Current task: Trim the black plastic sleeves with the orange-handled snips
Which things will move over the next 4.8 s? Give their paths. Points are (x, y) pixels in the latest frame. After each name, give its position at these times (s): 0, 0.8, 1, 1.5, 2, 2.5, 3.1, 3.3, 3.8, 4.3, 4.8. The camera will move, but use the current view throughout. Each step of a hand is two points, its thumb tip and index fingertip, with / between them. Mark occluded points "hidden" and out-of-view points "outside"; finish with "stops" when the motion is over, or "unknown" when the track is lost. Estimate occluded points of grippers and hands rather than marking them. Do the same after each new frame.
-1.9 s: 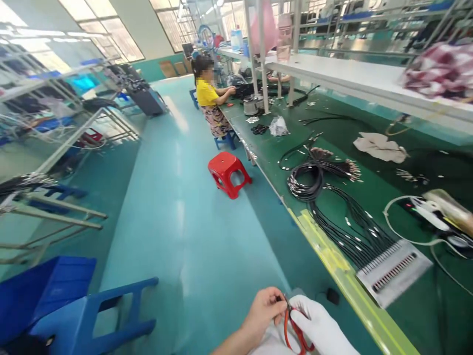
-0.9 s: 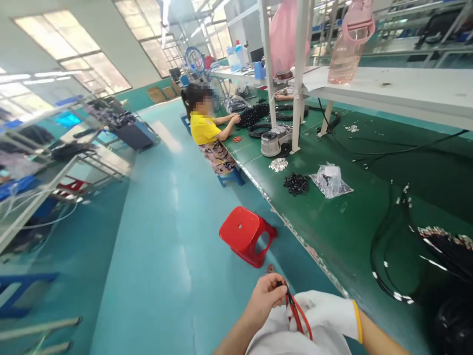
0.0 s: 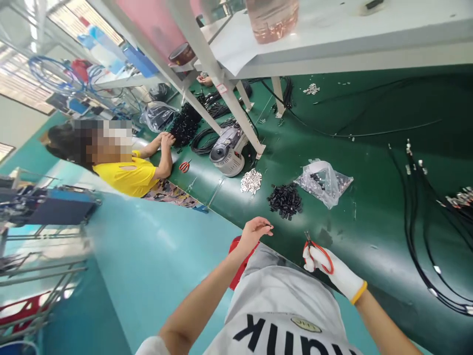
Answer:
orange-handled snips: (318, 252) (276, 226) (268, 221) (257, 206) (259, 205) (263, 204) (260, 206) (259, 207) (256, 208) stops
small black plastic sleeve: (269, 226) (262, 200) (256, 205) (246, 196) stops
left hand: (272, 226)/(270, 226) (259, 199)/(262, 199) (254, 204)/(257, 204) (245, 197)/(248, 195) (246, 196)/(247, 200) (247, 197)/(246, 199) (247, 197)/(247, 199) (245, 196)/(249, 195) (245, 199)/(247, 197) stops

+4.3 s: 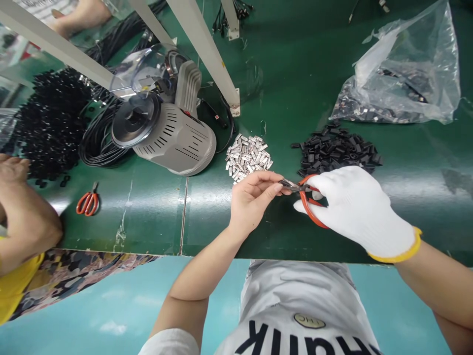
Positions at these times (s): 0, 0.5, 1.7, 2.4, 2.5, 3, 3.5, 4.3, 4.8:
orange-handled snips: (309, 196) (308, 199) (308, 201) (308, 205) (308, 206) (306, 203) (307, 198) (307, 202) (306, 204)
left hand: (285, 185)/(281, 181) (285, 187)/(280, 182) (287, 187)/(281, 183) (290, 193)/(284, 191) (290, 193)/(284, 192) (294, 191)/(286, 185) (286, 185)/(276, 179) (290, 188)/(289, 188) (289, 190)/(289, 190)
right hand: (303, 199)/(313, 193) (301, 201)/(313, 197) (295, 206)/(316, 198) (297, 208)/(321, 207) (300, 206)/(322, 207) (299, 202)/(319, 203) (297, 200)/(317, 199) (302, 200)/(320, 201) (305, 200)/(319, 205)

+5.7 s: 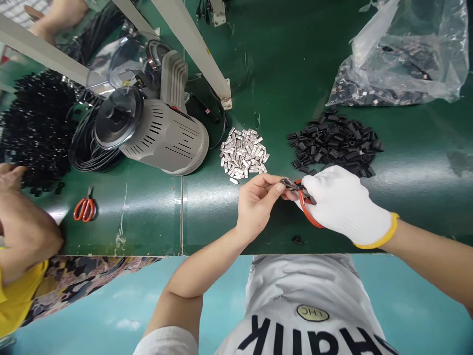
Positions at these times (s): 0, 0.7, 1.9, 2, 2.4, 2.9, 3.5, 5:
orange-handled snips: (305, 197) (305, 197) (308, 193) (307, 193) (312, 195) (310, 193) (312, 195) (316, 183)
small black plastic sleeve: (286, 183) (287, 185) (290, 185) (289, 186) (293, 192) (292, 189) (293, 194) (292, 184)
left hand: (287, 184)/(287, 185) (289, 186)/(287, 187) (292, 188)/(286, 189) (292, 188)/(287, 190) (297, 194)/(295, 193) (292, 189)/(293, 190) (296, 195)/(297, 195) (289, 187)/(293, 184)
right hand: (303, 193)/(317, 196) (306, 191)/(317, 195) (301, 191)/(319, 193) (300, 192)/(317, 191) (301, 197)/(324, 192) (309, 188)/(324, 191) (308, 192)/(327, 192) (309, 182)/(333, 182)

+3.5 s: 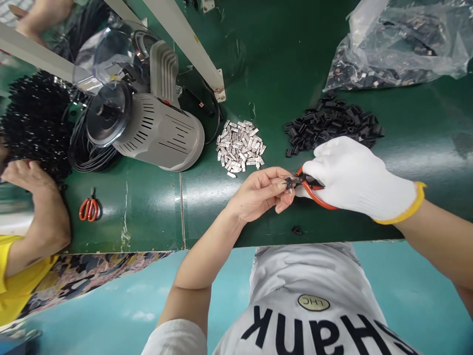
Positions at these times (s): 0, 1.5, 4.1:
orange-handled snips: (309, 184) (313, 172) hidden
small black plastic sleeve: (289, 183) (287, 174) (299, 179)
left hand: (291, 184)/(293, 184) (285, 177)/(289, 174) (300, 242)/(310, 241)
right hand: (305, 182)/(324, 181) (305, 172)/(330, 170) unknown

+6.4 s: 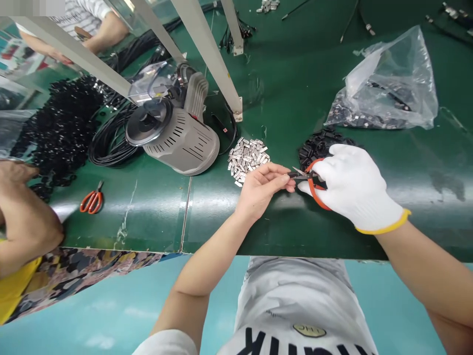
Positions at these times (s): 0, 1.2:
right hand: (308, 182)/(327, 184) (304, 192)/(326, 192)

